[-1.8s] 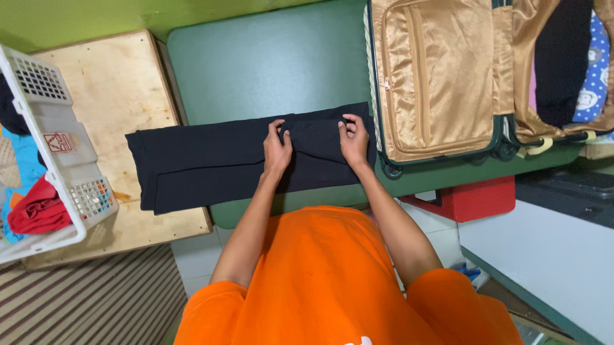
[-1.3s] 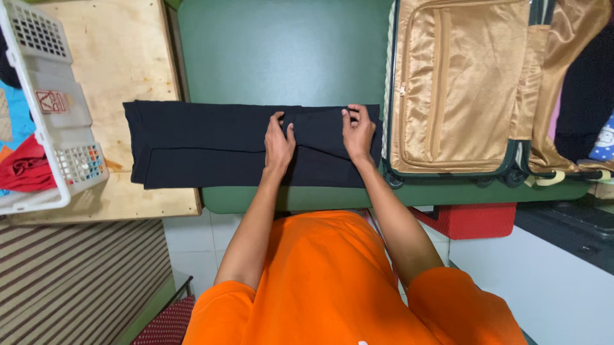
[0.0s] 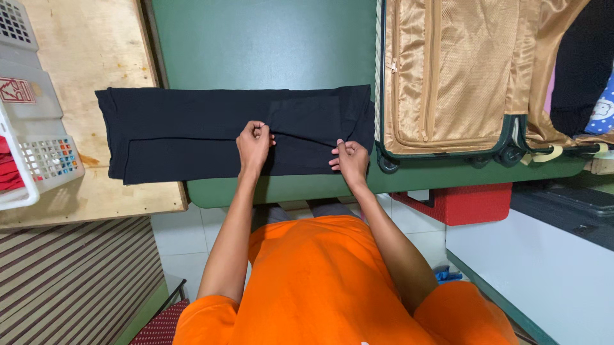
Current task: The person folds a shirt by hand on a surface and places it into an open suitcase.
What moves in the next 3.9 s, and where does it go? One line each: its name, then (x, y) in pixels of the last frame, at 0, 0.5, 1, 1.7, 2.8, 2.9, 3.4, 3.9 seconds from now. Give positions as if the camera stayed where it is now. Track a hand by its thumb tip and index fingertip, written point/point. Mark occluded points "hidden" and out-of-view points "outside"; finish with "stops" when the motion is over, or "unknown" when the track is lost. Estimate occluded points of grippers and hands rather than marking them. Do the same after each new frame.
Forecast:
left hand: (265, 125)/(266, 127) (272, 124)/(258, 120) (304, 121)/(303, 93) (304, 122)/(304, 90) (298, 121)/(300, 94) (294, 113)/(297, 93) (260, 109)/(247, 86) (245, 111)/(241, 90)
right hand: (339, 140)/(337, 149) (336, 140)/(341, 150) (309, 117)/(308, 98) (320, 115)/(341, 85) (301, 120)/(309, 96) (300, 120)/(309, 95) (299, 120)/(306, 94) (284, 119)/(283, 92)

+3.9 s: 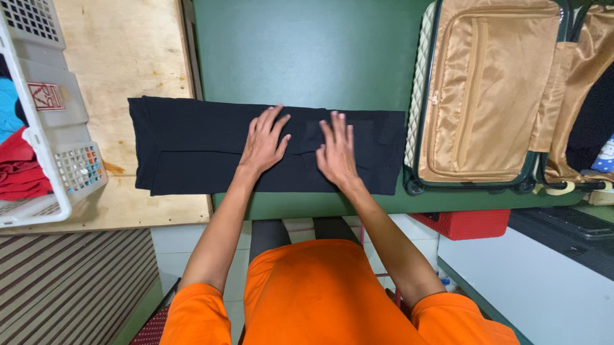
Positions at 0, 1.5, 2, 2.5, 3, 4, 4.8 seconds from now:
left hand: (287, 136)/(286, 116) (250, 143)/(237, 108) (238, 141)/(217, 105) (201, 135)/(198, 114) (154, 114)/(149, 96) (126, 99)/(121, 97) (125, 99)/(126, 93)
right hand: (323, 146)/(325, 120) (268, 131)/(273, 105) (269, 134)/(275, 107) (212, 136)/(209, 111) (176, 139)/(171, 107) (166, 145)/(148, 109) (167, 145)/(150, 111)

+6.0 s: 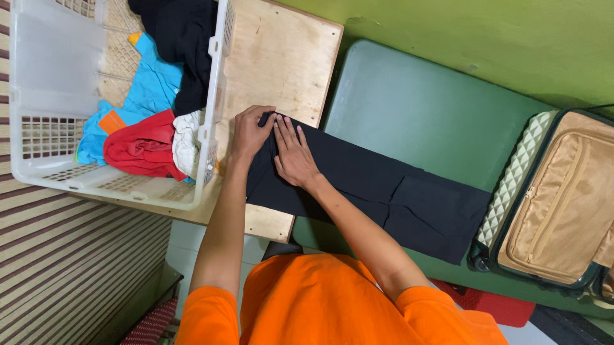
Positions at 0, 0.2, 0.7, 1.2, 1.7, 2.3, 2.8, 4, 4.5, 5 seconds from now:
left hand: (274, 115)/(274, 107) (265, 115)/(264, 105) (271, 171)/(271, 161) (265, 194)/(242, 181) (261, 196)/(239, 191) (269, 194)/(252, 184) (289, 192)/(280, 178) (274, 161)/(264, 159) (278, 174)/(273, 174) (272, 179)/(273, 178)
right hand: (276, 158)/(277, 124) (273, 158)/(274, 121) (273, 163)/(268, 115) (280, 147)/(277, 127) (276, 165)/(279, 149) (272, 173)/(278, 153) (265, 153)/(279, 153) (281, 162)/(286, 148) (287, 164)/(286, 147) (279, 161)/(289, 141)

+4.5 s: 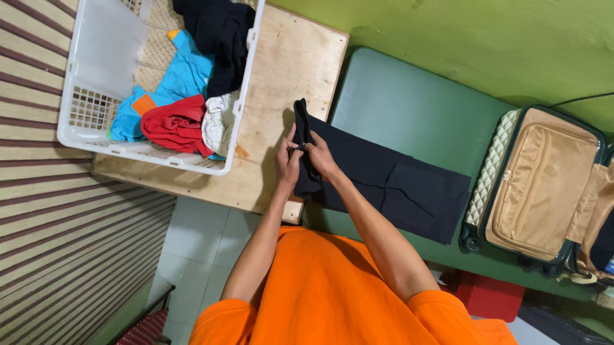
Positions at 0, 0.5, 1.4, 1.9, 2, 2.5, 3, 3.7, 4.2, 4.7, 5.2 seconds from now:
black button-up shirt: (372, 178) (367, 179) (412, 191) (434, 200) (438, 202) (446, 207) (444, 205) (429, 198) (436, 199) (444, 198) (443, 198)
left hand: (298, 151)/(294, 151) (297, 149)/(298, 148) (387, 178)/(388, 150) (434, 202)/(434, 193) (442, 206)/(443, 197) (473, 223)/(479, 210) (480, 229)/(489, 208) (478, 228)/(477, 214) (475, 216)/(481, 203) (481, 179)/(483, 171) (483, 176)/(484, 173)
right hand: (305, 144)/(304, 131) (302, 135)/(309, 121) (386, 155)/(392, 137) (435, 183)/(440, 162) (447, 187)/(454, 165) (474, 205)/(477, 187) (476, 211)/(478, 196) (470, 209)/(470, 201) (463, 234)/(481, 222) (463, 242)/(483, 226) (459, 242)/(472, 234)

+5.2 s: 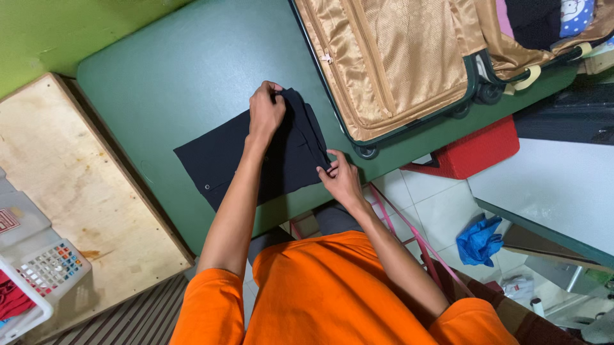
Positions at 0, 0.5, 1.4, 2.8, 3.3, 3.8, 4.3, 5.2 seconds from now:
left hand: (276, 96)/(278, 89) (276, 93)/(280, 83) (280, 85)/(285, 75) (295, 157)/(289, 140) (282, 175)/(279, 162) (254, 174)/(235, 158) (248, 183)/(231, 165) (237, 191)/(221, 173)
right hand: (319, 170)/(330, 150) (321, 172)/(329, 158) (316, 172)/(328, 157) (328, 150)/(331, 146) (293, 178)/(290, 172) (270, 176)/(257, 158) (282, 176)/(272, 152) (282, 171)/(287, 135)

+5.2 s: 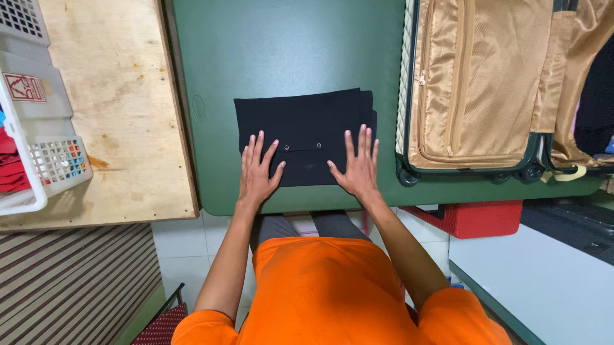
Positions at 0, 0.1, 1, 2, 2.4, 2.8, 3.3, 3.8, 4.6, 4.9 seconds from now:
black button-up shirt: (305, 138) (305, 138) (305, 138) (304, 137) (302, 136) (306, 137) (300, 127) stops
left hand: (282, 164)/(276, 141) (282, 165)/(275, 142) (269, 121)/(261, 95) (269, 122)/(263, 96) (270, 122)/(264, 97) (278, 117)/(273, 92) (301, 92)/(290, 58) (300, 139)/(286, 115) (294, 178)/(278, 174) (292, 174)/(281, 173)
right hand: (330, 162)/(350, 131) (330, 162)/(358, 130) (281, 130)/(275, 103) (329, 119)/(353, 83) (328, 117)/(355, 80) (333, 123)/(363, 93) (332, 154)/(371, 139) (351, 167)/(371, 155) (362, 155)/(371, 146) (362, 159)/(372, 156)

